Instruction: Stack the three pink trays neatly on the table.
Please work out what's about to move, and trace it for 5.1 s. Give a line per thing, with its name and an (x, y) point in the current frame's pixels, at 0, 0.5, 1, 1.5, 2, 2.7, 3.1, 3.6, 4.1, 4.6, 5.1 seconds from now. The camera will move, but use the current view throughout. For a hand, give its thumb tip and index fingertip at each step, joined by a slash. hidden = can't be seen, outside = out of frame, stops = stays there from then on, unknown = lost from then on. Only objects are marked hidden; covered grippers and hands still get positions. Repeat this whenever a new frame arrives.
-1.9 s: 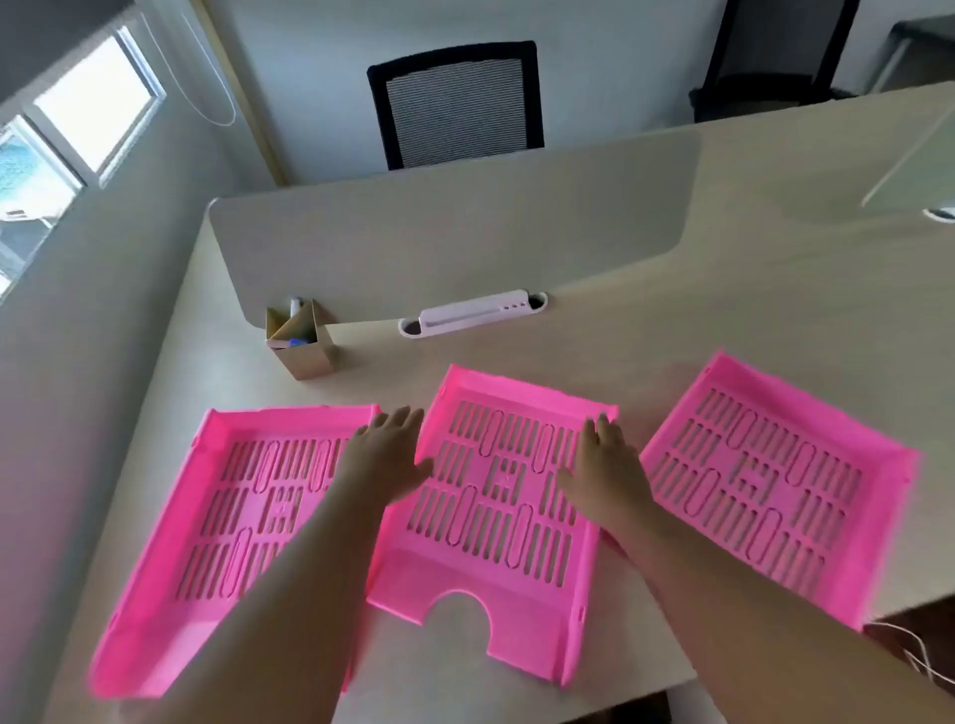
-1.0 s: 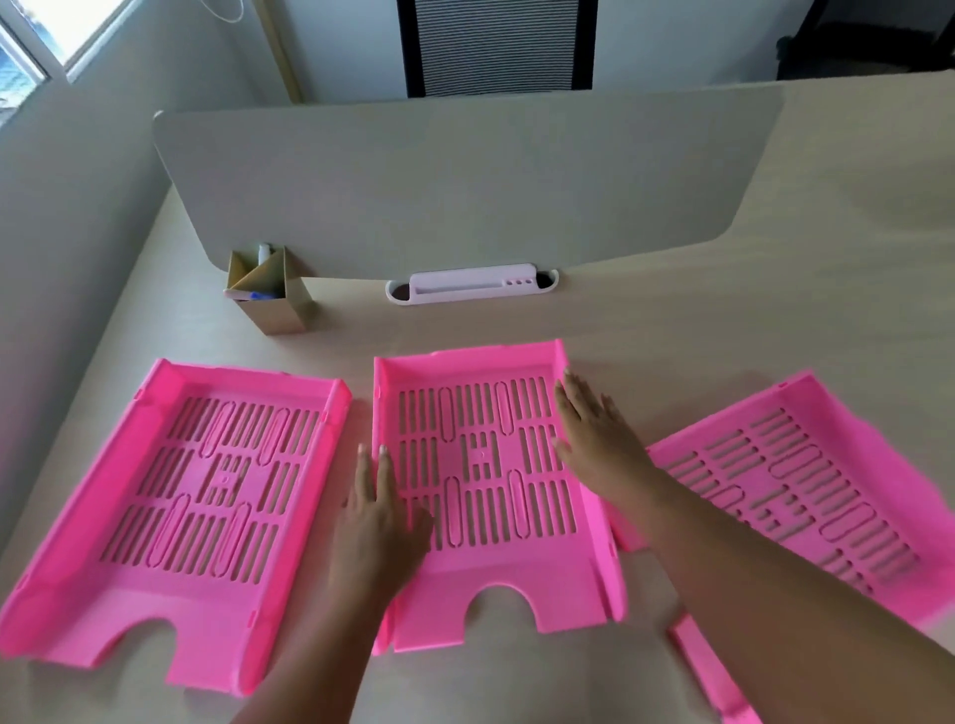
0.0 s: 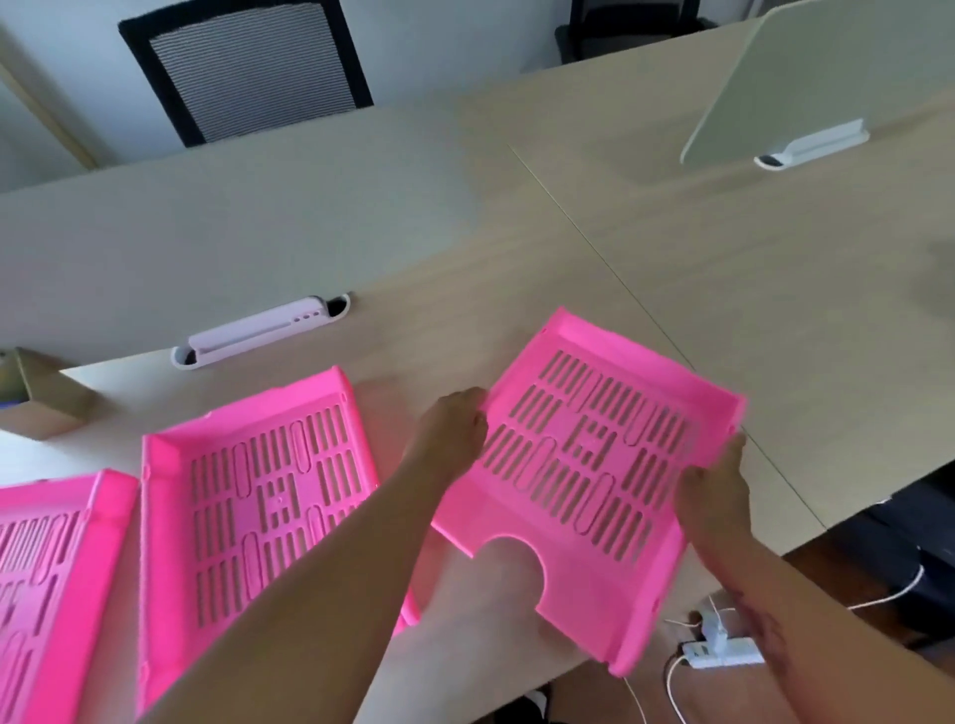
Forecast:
pink plastic letter tray: (582, 466) (311, 467) (252, 507) (257, 503) (267, 502) (268, 511) stops
pink plastic letter tray: (22, 615) (22, 615) (22, 615) (22, 615) (22, 615) (22, 615) (37, 616) outside (214, 479) (249, 481) (254, 482)
left hand: (471, 412)/(482, 415) (159, 500)/(155, 495) (95, 569)/(97, 579) (105, 575)/(112, 588) (121, 578)/(166, 613) outside outside outside outside (19, 686)/(54, 695) (51, 692)/(71, 689)
right hand: (693, 461)/(741, 425) (421, 385)/(423, 329) (341, 427)/(340, 364) (339, 415)/(337, 359) (348, 426)/(359, 387) outside (51, 666)/(89, 626) outside (309, 502)/(305, 434) (339, 487)/(326, 430) (346, 489)/(338, 429)

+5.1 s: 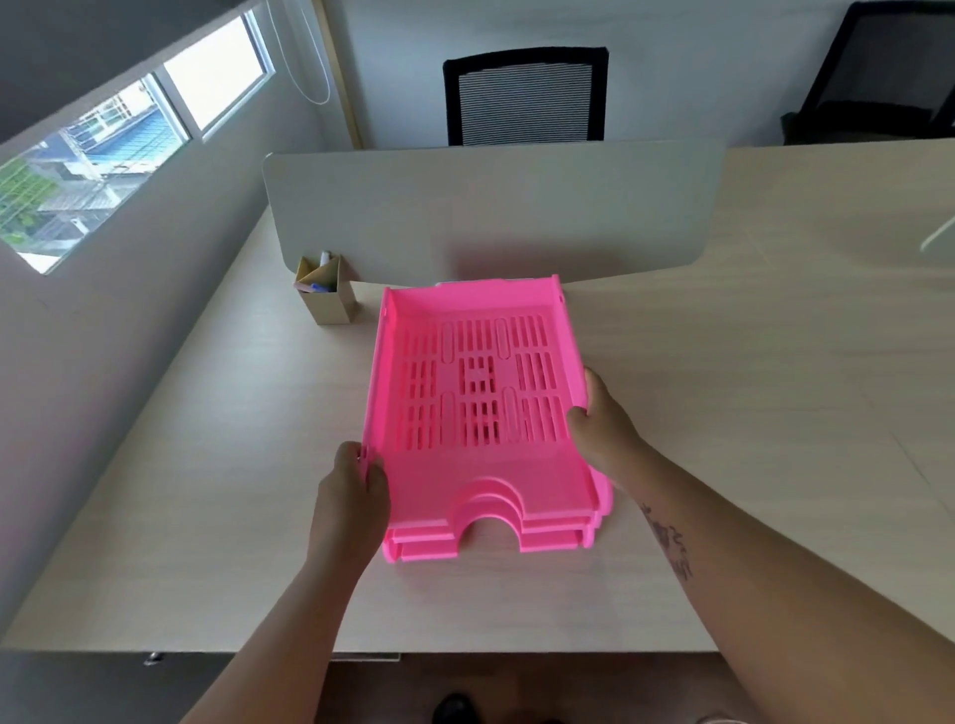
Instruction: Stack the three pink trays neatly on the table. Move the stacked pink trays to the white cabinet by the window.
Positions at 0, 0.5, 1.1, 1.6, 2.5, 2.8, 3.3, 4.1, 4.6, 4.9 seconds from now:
pink plastic letter tray: (483, 455) (483, 455) (487, 449) (482, 444) (318, 379) outside hidden hidden hidden hidden
pink plastic letter tray: (482, 427) (482, 427) (484, 420) (476, 404) (271, 314) outside hidden hidden hidden hidden
pink plastic letter tray: (479, 393) (481, 393) (479, 391) (468, 358) (200, 214) hidden hidden hidden hidden hidden
left hand: (369, 457)/(377, 462) (375, 497)/(394, 493) (403, 493)/(404, 481) (364, 424)/(387, 434) outside/(102, 421) unknown
right hand: (575, 409)/(574, 366) (590, 467)/(586, 429) (566, 466)/(563, 469) (568, 414)/(554, 424) (439, 193)/(388, 244) outside unknown

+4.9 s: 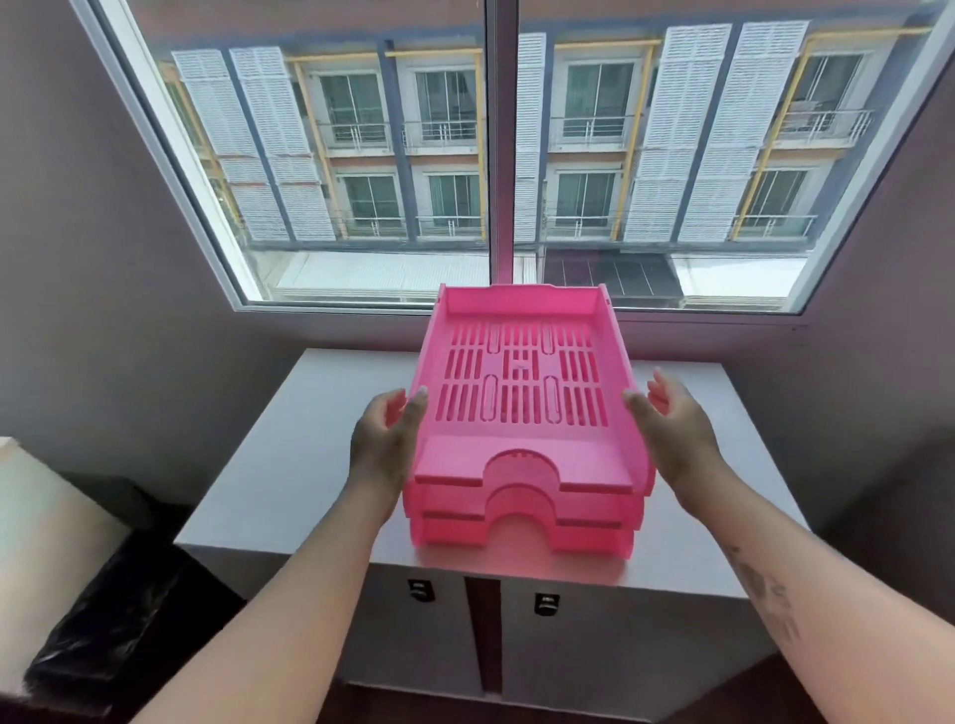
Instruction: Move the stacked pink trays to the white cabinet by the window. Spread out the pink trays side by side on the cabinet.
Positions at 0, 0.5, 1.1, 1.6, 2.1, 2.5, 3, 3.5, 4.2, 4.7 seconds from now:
pink plastic letter tray: (521, 463) (521, 463) (521, 463) (521, 463) (521, 463) (521, 463) (521, 463) (521, 463) (508, 424) (501, 409)
pink plastic letter tray: (521, 425) (521, 425) (521, 425) (521, 425) (521, 425) (520, 415) (725, 419) (714, 475) (680, 442) (669, 421)
pink plastic letter tray: (522, 381) (476, 352) (284, 394) (301, 438) stops
left hand: (425, 386)/(416, 395) (356, 375)/(372, 378) (157, 430)/(176, 425) (182, 464)/(183, 462) (369, 370)/(364, 360) (426, 412)/(419, 416) (626, 409)/(628, 417) (651, 463)/(618, 418) (599, 485)/(580, 466) (591, 463)/(572, 447)
right hand: (623, 389)/(652, 372) (584, 370)/(566, 367) (364, 401)/(362, 396) (366, 439)/(381, 415) (474, 352)/(490, 332) (618, 436)/(613, 434) (874, 459)/(851, 451) (866, 515)/(842, 497) (690, 543)/(674, 472) (668, 484)/(660, 438)

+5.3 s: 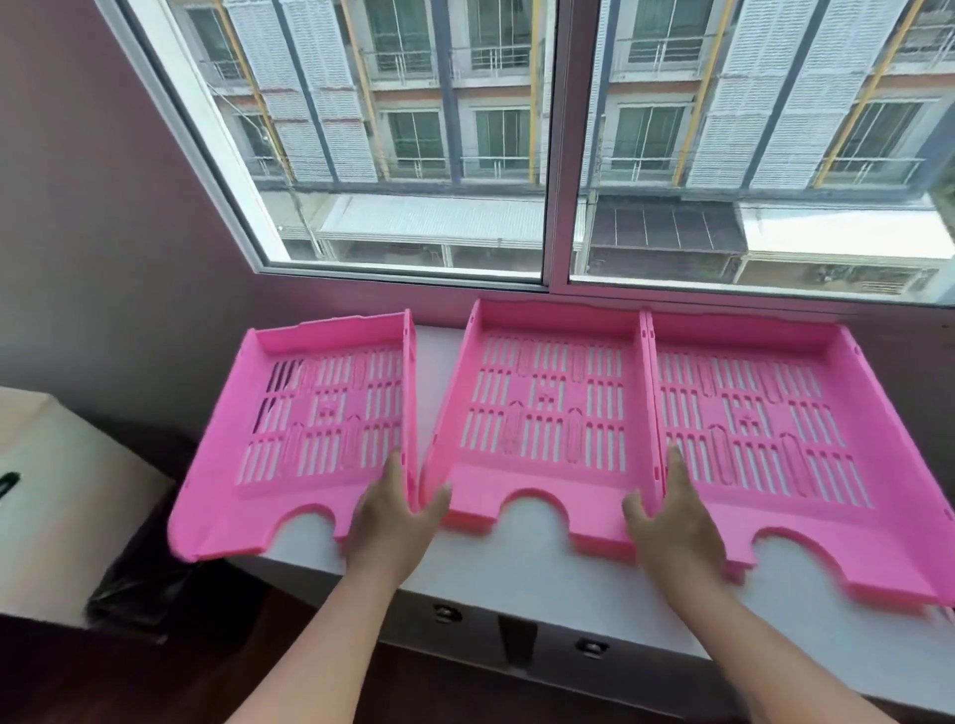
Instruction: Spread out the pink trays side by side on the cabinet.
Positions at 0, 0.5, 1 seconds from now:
pink plastic letter tray: (321, 424) (374, 388) (372, 390)
left hand: (453, 484)/(397, 444) (440, 458)/(425, 422) (443, 470)/(418, 432)

